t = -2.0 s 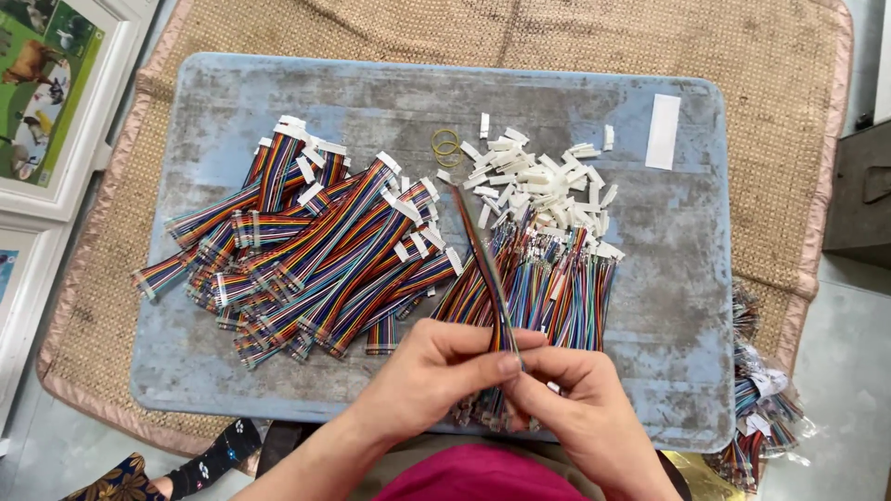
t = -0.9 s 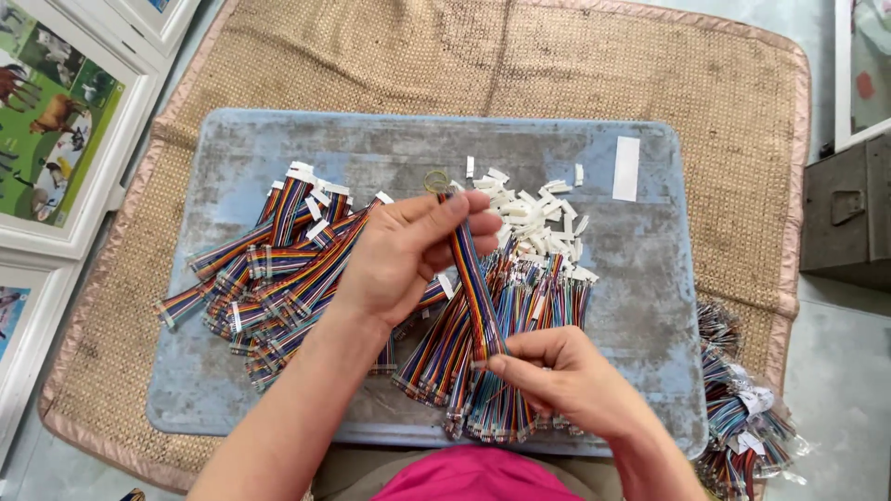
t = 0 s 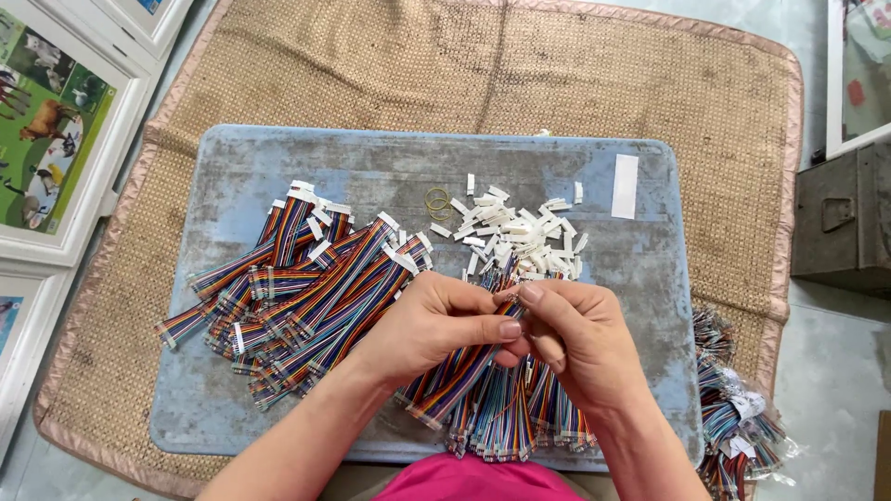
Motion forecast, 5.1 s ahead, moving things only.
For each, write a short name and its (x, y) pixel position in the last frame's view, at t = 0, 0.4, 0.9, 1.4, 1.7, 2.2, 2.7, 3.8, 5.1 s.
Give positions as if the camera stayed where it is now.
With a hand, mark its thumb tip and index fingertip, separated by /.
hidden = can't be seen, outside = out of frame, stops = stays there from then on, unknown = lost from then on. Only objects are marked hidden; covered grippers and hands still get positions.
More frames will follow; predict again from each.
rainbow ribbon cable: (469, 359) (462, 356) (460, 354) (452, 357) (449, 356) (449, 355) (445, 362) (424, 364) (422, 365)
white plastic connector housing: hidden hidden hidden hidden hidden hidden hidden (498, 322) (506, 348)
left hand: (516, 328)/(507, 345) (511, 329)/(495, 344) (511, 324)/(490, 341) (509, 323)/(490, 341) (504, 320)/(489, 338) (501, 318)/(500, 331) (500, 327)/(487, 342) (488, 360)/(494, 371) (485, 358)/(485, 370)
right hand: (526, 289)/(497, 296) (520, 283)/(490, 298) (521, 286)/(490, 305) (518, 286)/(489, 302) (524, 287)/(480, 302) (522, 293)/(488, 296) (519, 292)/(477, 303) (506, 338)/(488, 306) (514, 354)/(498, 339)

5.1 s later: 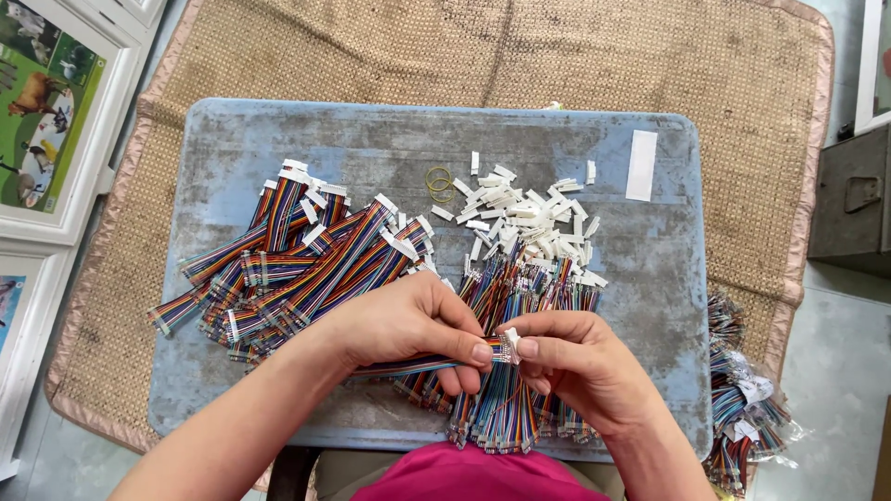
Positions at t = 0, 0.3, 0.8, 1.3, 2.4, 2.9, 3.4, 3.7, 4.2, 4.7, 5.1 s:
rainbow ribbon cable: (422, 362) (420, 360) (423, 352) (420, 351) (431, 356) (433, 356) (425, 340) (421, 342) (421, 341) (421, 338) (400, 319)
white plastic connector housing: (511, 344) (512, 342) (512, 339) (499, 343) (504, 344) (507, 341) (501, 326) (500, 335) (501, 330) (499, 330) hidden
left hand: (488, 358)/(488, 368) (492, 355)/(488, 367) (496, 354)/(487, 363) (491, 358)/(480, 371) (479, 335)/(473, 350) (493, 325)/(484, 343) (495, 339)/(478, 362) (484, 336)/(469, 349) (491, 334)/(479, 342) (488, 333)/(476, 338) (423, 276)/(421, 231)
right hand: (519, 351)/(502, 334) (518, 346)/(506, 331) (517, 343)/(512, 332) (500, 352)/(499, 341) (507, 346)/(505, 339) (506, 345)/(507, 335) (501, 332)/(501, 323) (503, 339)/(503, 327) (504, 339)/(506, 327) (500, 336)/(500, 330) (563, 420)/(596, 400)

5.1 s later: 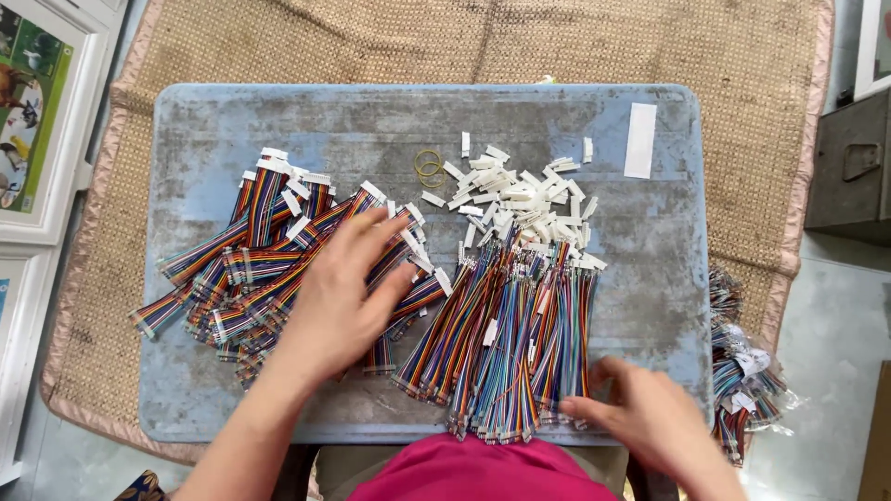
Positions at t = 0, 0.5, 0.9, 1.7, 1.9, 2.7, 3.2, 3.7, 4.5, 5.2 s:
rainbow ribbon cable: (386, 317) (357, 292) (357, 292) (357, 292) (357, 292) (357, 292) (357, 292) (357, 292) hidden hidden
rainbow ribbon cable: hidden hidden (585, 342) (577, 282) (560, 281) (506, 344) (494, 351) (482, 334) (447, 348) (447, 340)
left hand: (409, 269)/(406, 221) (524, 330)/(528, 323) (533, 337)/(538, 332) (567, 348)/(550, 345) (563, 339)/(579, 326) (570, 300)/(564, 319) (547, 314)/(551, 327) (533, 295)/(543, 306) (514, 349)/(508, 361) (517, 345)/(500, 357)
right hand: (561, 408)/(594, 386) (549, 406)/(599, 424) (580, 410)/(611, 423) (551, 362)/(549, 389) (545, 355)/(534, 363) (592, 279)/(553, 277) (567, 282)/(532, 284) (572, 263)/(543, 254) (548, 332)/(533, 318) (546, 334)/(529, 314)

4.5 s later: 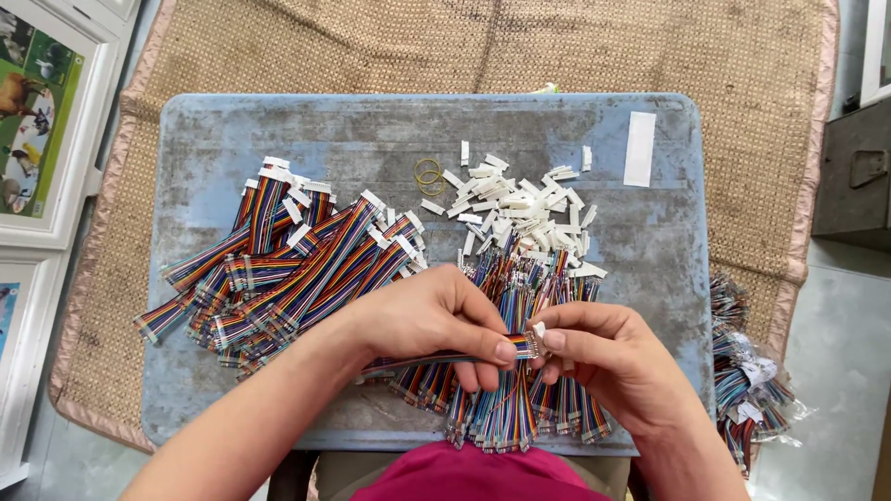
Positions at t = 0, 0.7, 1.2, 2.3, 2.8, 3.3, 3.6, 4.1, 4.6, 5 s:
rainbow ribbon cable: (445, 356) (446, 348) (441, 348) (438, 357) (433, 359) (428, 368) stops
white plastic connector housing: (539, 334) (537, 337) (539, 345) (527, 352) stops
left hand: (512, 358)/(506, 371) (515, 354)/(499, 366) (515, 354)/(501, 366) (510, 365)/(493, 374) (505, 349)/(488, 371) (500, 350)/(472, 360) (507, 353)/(482, 373) (507, 347)/(483, 377) (504, 350)/(483, 378) (489, 347)/(446, 340)
right hand: (547, 341)/(532, 327) (546, 343)/(529, 322) (550, 352)/(535, 330) (528, 357)/(525, 345) (532, 355)/(524, 340) (534, 359)/(526, 345) (526, 353)/(524, 344) stops

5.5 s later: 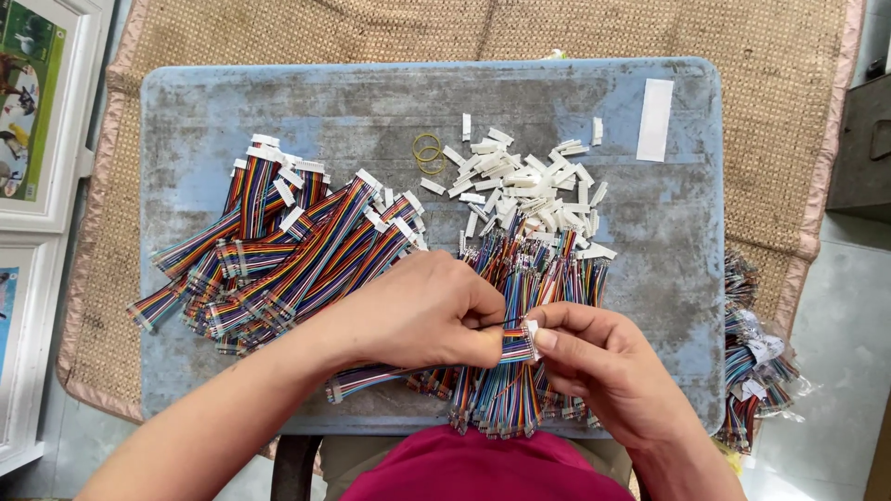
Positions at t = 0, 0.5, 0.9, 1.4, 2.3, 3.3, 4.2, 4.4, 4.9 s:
rainbow ribbon cable: (427, 362) (430, 357) (430, 355) (438, 344) (445, 339) (437, 338) (431, 313) (428, 316) hidden
white plastic connector housing: (532, 338) (532, 335) (530, 338) (530, 328) (537, 327) (529, 325) (517, 308) (510, 303) hidden
left hand: (496, 342)/(453, 336) (493, 337)/(448, 327) (494, 338)/(452, 336) (512, 325)/(496, 342) (492, 316)/(490, 330) (510, 327)/(471, 350) (495, 325)/(471, 326) (497, 320)/(467, 322) (416, 263)/(403, 209)
right hand: (537, 339)/(522, 331) (536, 337)/(524, 328) (534, 341)/(525, 333) (532, 338)/(531, 324) (542, 331)/(535, 318) (526, 332)/(534, 326) (521, 316)/(522, 305) (513, 309)/(516, 303) (573, 404)/(610, 410)

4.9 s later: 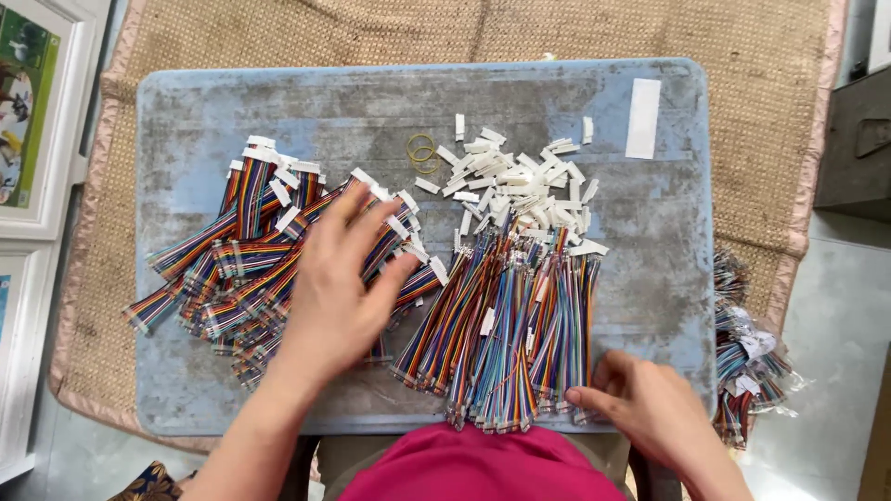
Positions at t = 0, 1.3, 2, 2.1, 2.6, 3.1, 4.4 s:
rainbow ribbon cable: (576, 331) (586, 262) (509, 267) (501, 276) (504, 350) (494, 349) (475, 346)
left hand: (409, 258)/(396, 205) (565, 305)/(565, 260) (503, 207)/(527, 209) (481, 185)/(509, 181) (558, 313)/(547, 335) (543, 307)/(538, 335) (536, 307)/(538, 321)
right hand: (567, 398)/(603, 402) (568, 343)/(553, 348) (530, 358)/(532, 377) (519, 366)/(512, 377) (575, 281)/(543, 274) (573, 280)/(545, 274) (552, 281)/(526, 274)

